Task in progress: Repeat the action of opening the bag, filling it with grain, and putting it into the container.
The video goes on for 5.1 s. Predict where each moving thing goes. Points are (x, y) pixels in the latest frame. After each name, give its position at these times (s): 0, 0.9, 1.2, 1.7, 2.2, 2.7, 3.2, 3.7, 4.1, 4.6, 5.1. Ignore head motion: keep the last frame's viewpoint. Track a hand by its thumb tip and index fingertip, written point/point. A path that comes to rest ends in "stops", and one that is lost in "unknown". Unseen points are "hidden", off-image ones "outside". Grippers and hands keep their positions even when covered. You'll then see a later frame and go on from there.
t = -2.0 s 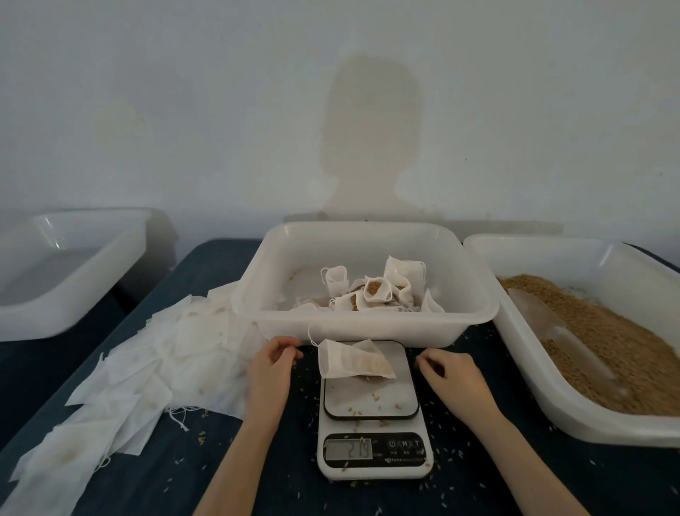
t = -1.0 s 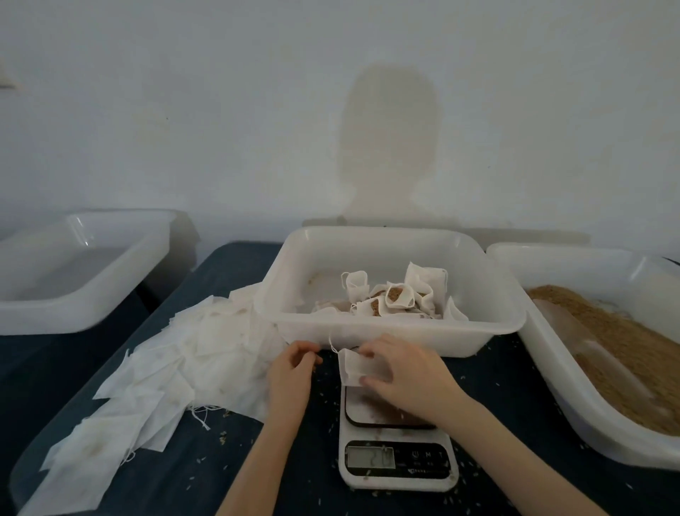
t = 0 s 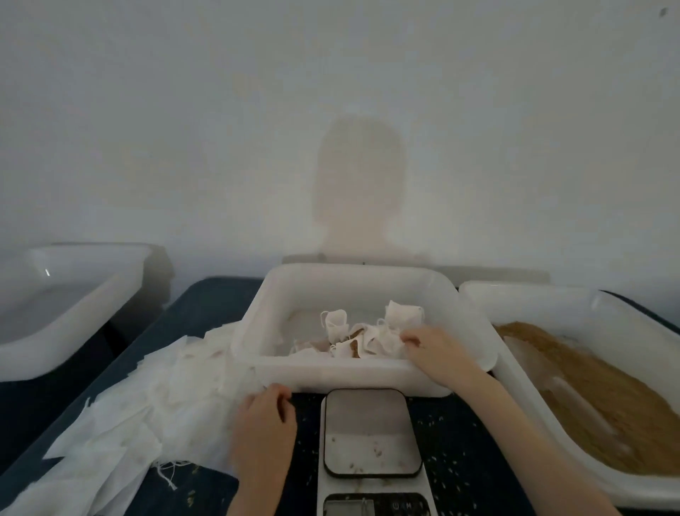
white drawstring bag: hidden hidden hidden hidden (309, 380) (330, 390) (320, 374) (321, 382) (333, 382) (357, 406) (395, 395)
left hand: (285, 399)/(290, 395) (242, 407)/(242, 405) (238, 391)/(228, 381) (186, 365)/(197, 370) (301, 341)/(300, 344) (330, 360)/(330, 346) (318, 347)/(316, 339) (289, 369)/(290, 361) (324, 369)/(324, 341) (355, 402)/(356, 394) (386, 386)/(389, 386)
right hand: (406, 341)/(393, 347) (378, 348)/(370, 348) (375, 353)/(366, 353) (366, 357)/(357, 358) (307, 372)/(301, 367) (338, 371)/(326, 371) (336, 382)/(321, 390) (352, 368)/(336, 372) (343, 372)/(341, 374) (371, 372)/(352, 388) (393, 372)/(379, 380)

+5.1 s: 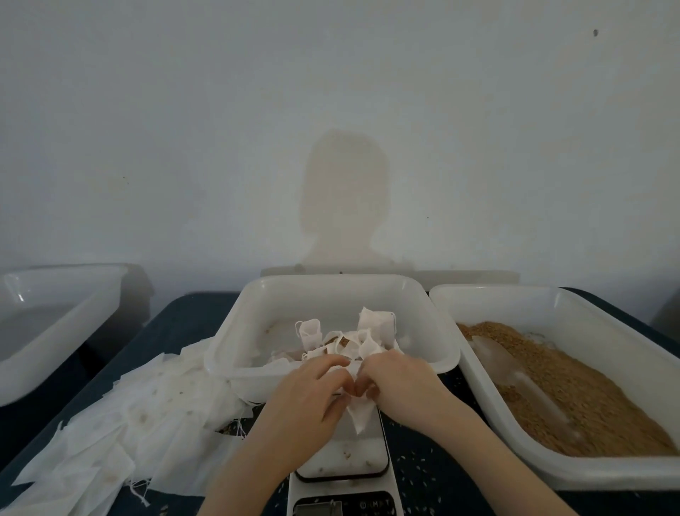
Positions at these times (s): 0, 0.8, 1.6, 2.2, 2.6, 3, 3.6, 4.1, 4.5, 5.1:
white drawstring bag: (358, 399) (373, 387) (402, 382) (414, 388) (420, 388) (422, 390) (408, 381) (382, 374) (394, 383) (390, 392)
clear plastic scoop: (514, 377) (514, 377) (518, 372) (562, 361) (544, 386) (536, 366) (515, 344) (473, 372) (470, 376) (456, 369)
left hand: (349, 391)/(352, 390) (397, 407)/(393, 375) (415, 393)/(411, 383) (424, 400)/(427, 389) (429, 401)/(435, 390) (432, 403)/(442, 383) (421, 396)/(420, 385) (397, 385)/(385, 358) (412, 396)/(393, 351) (410, 398)/(395, 360)
right hand: (357, 377)/(345, 385) (373, 373)/(381, 392) (520, 383)/(548, 394) (600, 356)/(597, 354) (573, 391)/(561, 387) (582, 397)/(559, 384) (550, 369)/(530, 354) (528, 382)/(500, 369) (512, 379)/(486, 372) (488, 360)/(462, 342)

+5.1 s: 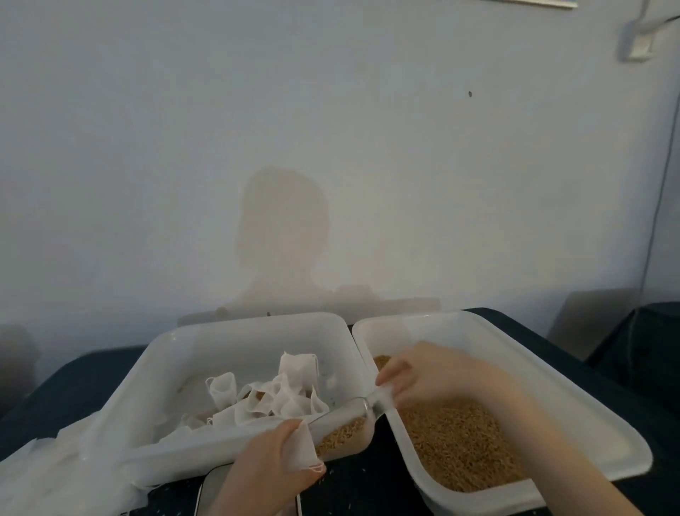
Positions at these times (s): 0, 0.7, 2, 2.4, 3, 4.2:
white drawstring bag: (301, 449) (289, 451) (270, 469) (248, 487) (227, 493) (206, 487)
clear plastic scoop: (359, 417) (314, 398) (346, 356) (436, 403) (425, 425) (425, 425)
left hand: (321, 453)/(308, 411) (315, 463)/(297, 438) (276, 438)/(281, 435) (228, 480)/(253, 475) (165, 494)/(177, 480) outside/(159, 510)
right hand: (390, 401)/(369, 385) (338, 351)/(323, 363) (397, 359)/(386, 338) (449, 403)/(470, 422) (307, 450)/(317, 469) (202, 472)/(201, 478)

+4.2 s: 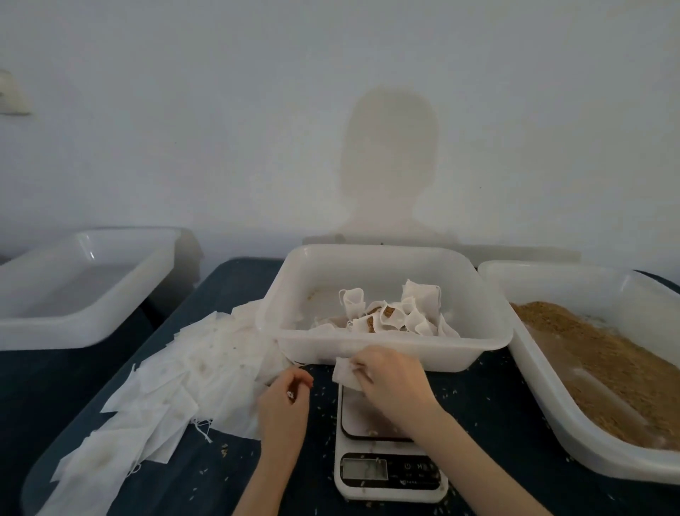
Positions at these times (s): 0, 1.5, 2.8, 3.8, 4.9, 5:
white drawstring bag: hidden (321, 332) (394, 329) (465, 353) (469, 357) (470, 358)
clear plastic scoop: (573, 373) (573, 373) (573, 373) (589, 365) (645, 377) (638, 377)
left hand: (302, 383)/(314, 381) (323, 310)/(329, 311) (428, 361)/(412, 298) (470, 369)/(472, 357) (481, 373)/(484, 363) (481, 373)/(484, 367)
right hand: (350, 361)/(347, 366) (317, 328)/(312, 332) (405, 339)/(409, 355) (650, 386)/(650, 373) outside outside

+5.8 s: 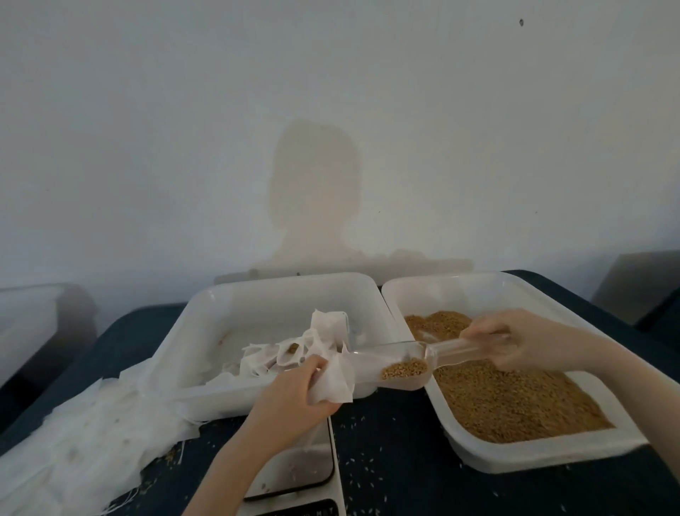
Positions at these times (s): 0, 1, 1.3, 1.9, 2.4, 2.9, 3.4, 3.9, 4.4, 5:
white drawstring bag: (333, 381) (319, 386) (320, 390) (312, 397) (298, 423) (282, 432) (282, 432) (251, 441) (280, 385) (325, 381)
clear plastic scoop: (416, 360) (371, 355) (354, 329) (380, 330) (467, 380) (456, 386) (456, 386) (456, 386) (456, 386) (439, 358)
left hand: (343, 396)/(335, 367) (344, 399)/(320, 372) (350, 391)/(321, 387) (325, 372)/(315, 358) (290, 419)/(296, 400) (239, 428)/(242, 405) (218, 435)/(225, 426) (231, 442)/(232, 430) (322, 409)/(263, 346) (326, 408)/(330, 385)
right hand: (491, 362)/(456, 346) (412, 339)/(400, 321) (382, 285)/(353, 267) (428, 312)/(419, 291) (477, 377)/(516, 401) (346, 392)/(354, 411) (336, 427)/(337, 434) (247, 414)/(263, 422) (273, 358)/(280, 383) (438, 348)/(449, 357)

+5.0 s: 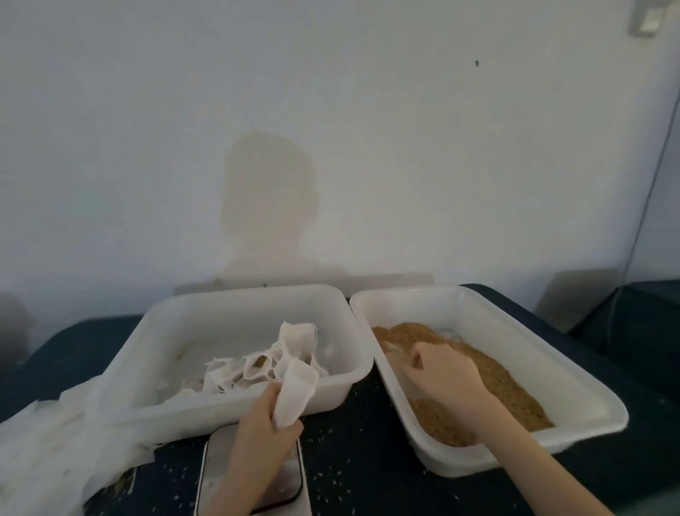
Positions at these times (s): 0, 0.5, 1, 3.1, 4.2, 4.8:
white drawstring bag: (294, 394) (305, 400) (299, 403) (296, 416) (276, 402) (252, 378)
clear plastic scoop: (405, 367) (453, 360) (450, 384) (351, 372) (303, 349) (338, 330)
left hand: (295, 422)/(301, 397) (308, 425)/(312, 402) (301, 429)/(307, 399) (303, 427)/(294, 391) (294, 402)/(270, 392) (258, 364)/(256, 368)
right hand: (404, 358)/(414, 366) (475, 357)/(474, 357) (457, 383)/(467, 391) (401, 353)/(359, 351) (357, 309)/(308, 321) (380, 331)/(362, 322)

